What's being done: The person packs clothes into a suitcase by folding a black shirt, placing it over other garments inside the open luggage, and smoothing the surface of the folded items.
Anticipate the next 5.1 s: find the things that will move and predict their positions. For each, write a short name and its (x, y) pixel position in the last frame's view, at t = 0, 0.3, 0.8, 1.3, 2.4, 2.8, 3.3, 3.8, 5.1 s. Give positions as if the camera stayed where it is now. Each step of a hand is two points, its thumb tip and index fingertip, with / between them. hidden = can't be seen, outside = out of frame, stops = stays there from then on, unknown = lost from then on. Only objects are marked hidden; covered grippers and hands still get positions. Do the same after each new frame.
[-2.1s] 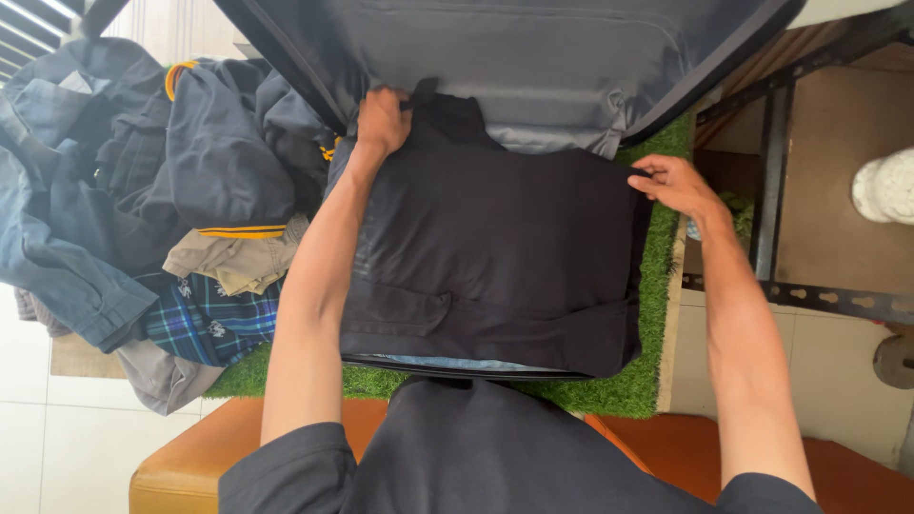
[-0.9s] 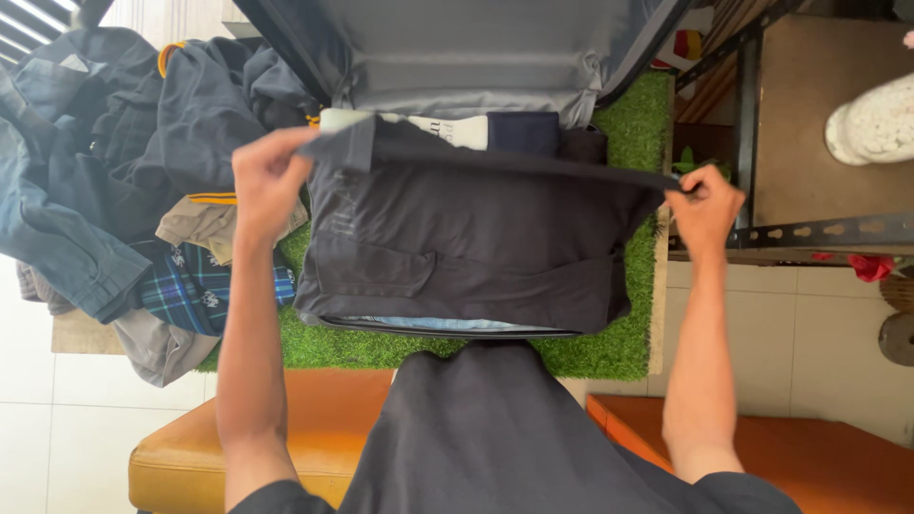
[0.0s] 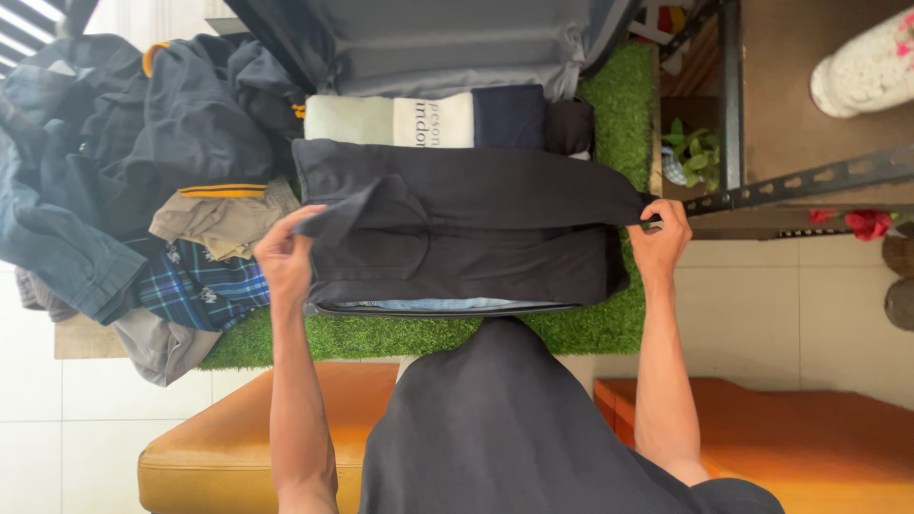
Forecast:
black shirt: (464, 221) (464, 226) (482, 221) (474, 224) (486, 223) (514, 218) (486, 221) (499, 228) (406, 242)
left hand: (313, 229)/(318, 212) (326, 230)/(325, 214) (391, 196)/(390, 184) (549, 217)/(555, 168) (645, 284)/(650, 241) (667, 277)/(666, 241) (667, 256)/(661, 213) (485, 228)/(484, 205) (319, 293)/(323, 274)
right hand: (628, 217)/(644, 218) (614, 246)/(623, 241) (647, 196)/(644, 184) (624, 182)/(627, 177) (638, 269)/(632, 248) (706, 211)/(666, 188) (656, 211)/(658, 190) (607, 241)/(615, 223) (404, 285)/(400, 272)

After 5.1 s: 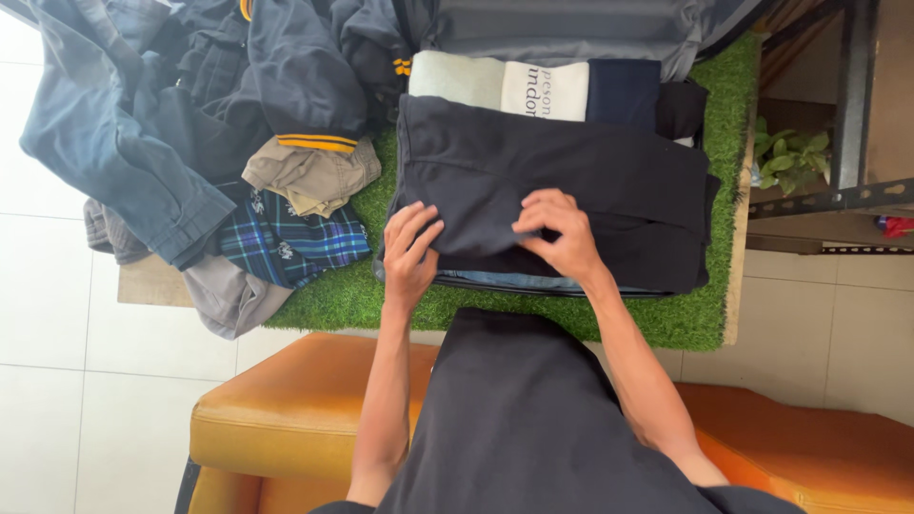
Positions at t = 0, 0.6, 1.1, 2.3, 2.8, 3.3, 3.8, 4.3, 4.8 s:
black shirt: (550, 193) (542, 190) (542, 193) (543, 193) (544, 187) (543, 189) (549, 189) (552, 196) (531, 193)
left hand: (426, 244)/(438, 223) (453, 239)/(447, 221) (435, 247)/(435, 233) (450, 170)/(452, 131) (399, 118)/(392, 87) (402, 110)/(416, 91) (403, 102)/(413, 98) (395, 216)/(399, 232) (389, 227)/(393, 221)
right hand: (517, 242)/(519, 228) (518, 209)/(523, 207) (530, 247)/(527, 238) (511, 177)/(514, 143) (479, 179)/(490, 138) (432, 218)/(423, 197) (428, 214)/(425, 206) (447, 138)/(444, 121) (395, 118)/(394, 110)

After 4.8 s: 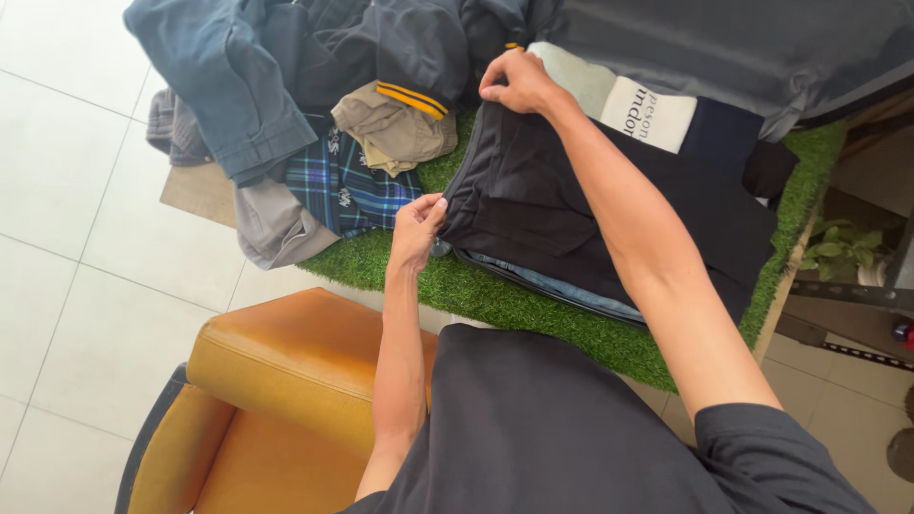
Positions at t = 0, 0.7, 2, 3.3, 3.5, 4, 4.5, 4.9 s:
black shirt: (593, 214) (617, 231) (605, 229) (653, 248) (651, 246) (670, 239) (628, 230) (617, 228)
left hand: (445, 202)/(450, 198) (565, 162)/(558, 114) (752, 303)/(778, 279) (828, 336)/(828, 289) (837, 345)/(837, 293) (856, 314)/(832, 265) (773, 283)/(763, 243) (780, 292)/(772, 247)
right hand: (488, 100)/(488, 92) (578, 178)/(613, 144) (725, 353)/(705, 338) (837, 340)/(818, 296) (856, 344)/(837, 297) (835, 314)/(825, 273) (791, 310)/(797, 292) (762, 311)/(758, 299)

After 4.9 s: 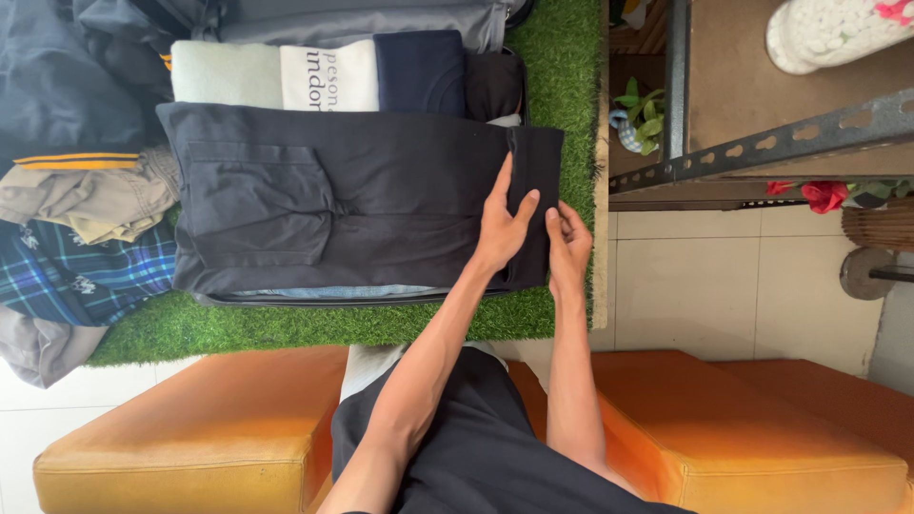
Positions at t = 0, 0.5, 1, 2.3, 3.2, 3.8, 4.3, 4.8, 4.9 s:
black shirt: (368, 200) (368, 199) (371, 203) (369, 207) (373, 203) (372, 202) (374, 203) (348, 205) (353, 203)
left hand: (535, 194)/(513, 152) (537, 183)/(507, 134) (577, 183)/(564, 140) (543, 238)/(532, 191) (582, 142)/(568, 122) (578, 151)/(574, 131) (553, 267)/(532, 217) (508, 219)/(490, 198) (490, 227)/(473, 204)
right hand: (550, 214)/(554, 201) (520, 269)/(568, 210) (545, 251)/(566, 235) (537, 236)/(547, 210) (557, 210)/(556, 195) (551, 219)/(554, 205) (562, 221)/(563, 198) (485, 253)/(502, 197) (488, 257)/(501, 207)

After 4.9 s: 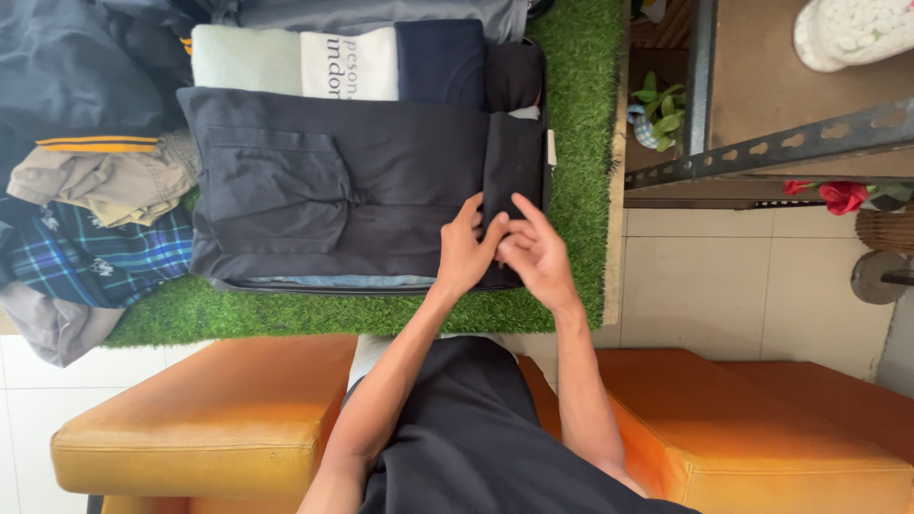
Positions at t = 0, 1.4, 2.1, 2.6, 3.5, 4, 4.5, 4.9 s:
black shirt: (368, 188) (363, 191) (370, 192) (371, 191) (371, 189) (354, 197) (345, 196) (342, 198)
left hand: (506, 216)/(489, 193) (483, 260)/(464, 217) (498, 255)/(480, 214) (519, 207)/(497, 200) (499, 183)/(490, 159) (504, 196)/(469, 170) (438, 197)/(415, 169) (448, 217)/(434, 174)
right hand: (503, 246)/(517, 197) (502, 251)/(526, 193) (513, 255)/(534, 191) (518, 264)/(545, 194) (507, 273)/(542, 199) (474, 283)/(496, 222) (459, 251)/(482, 217) (464, 255)/(479, 218)

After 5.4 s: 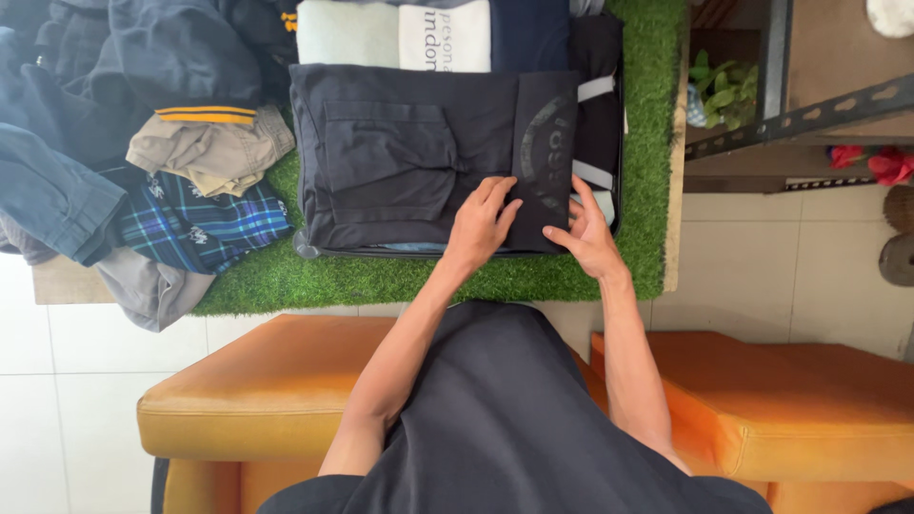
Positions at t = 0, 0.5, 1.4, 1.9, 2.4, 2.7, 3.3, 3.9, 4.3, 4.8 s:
black shirt: (436, 160) (409, 159) (396, 157) (397, 156) (389, 155) (363, 152) (359, 157) (354, 152) (363, 159) (370, 161)
left hand: (517, 200)/(511, 177) (525, 144)/(498, 142) (463, 225)/(456, 194) (459, 245)/(460, 201) (505, 223)/(436, 189) (454, 216)/(412, 179) (394, 231)/(365, 192) (420, 203)/(353, 181) (379, 192)/(364, 179) (381, 192)/(368, 173)
right hand: (543, 233)/(565, 173) (491, 239)/(509, 177) (482, 104)/(499, 87) (487, 96)/(501, 81) (470, 101)/(486, 84) (417, 101)/(432, 49) (367, 103)/(364, 66) (399, 78)/(422, 63) (372, 87)/(376, 69) (385, 90)/(390, 69)

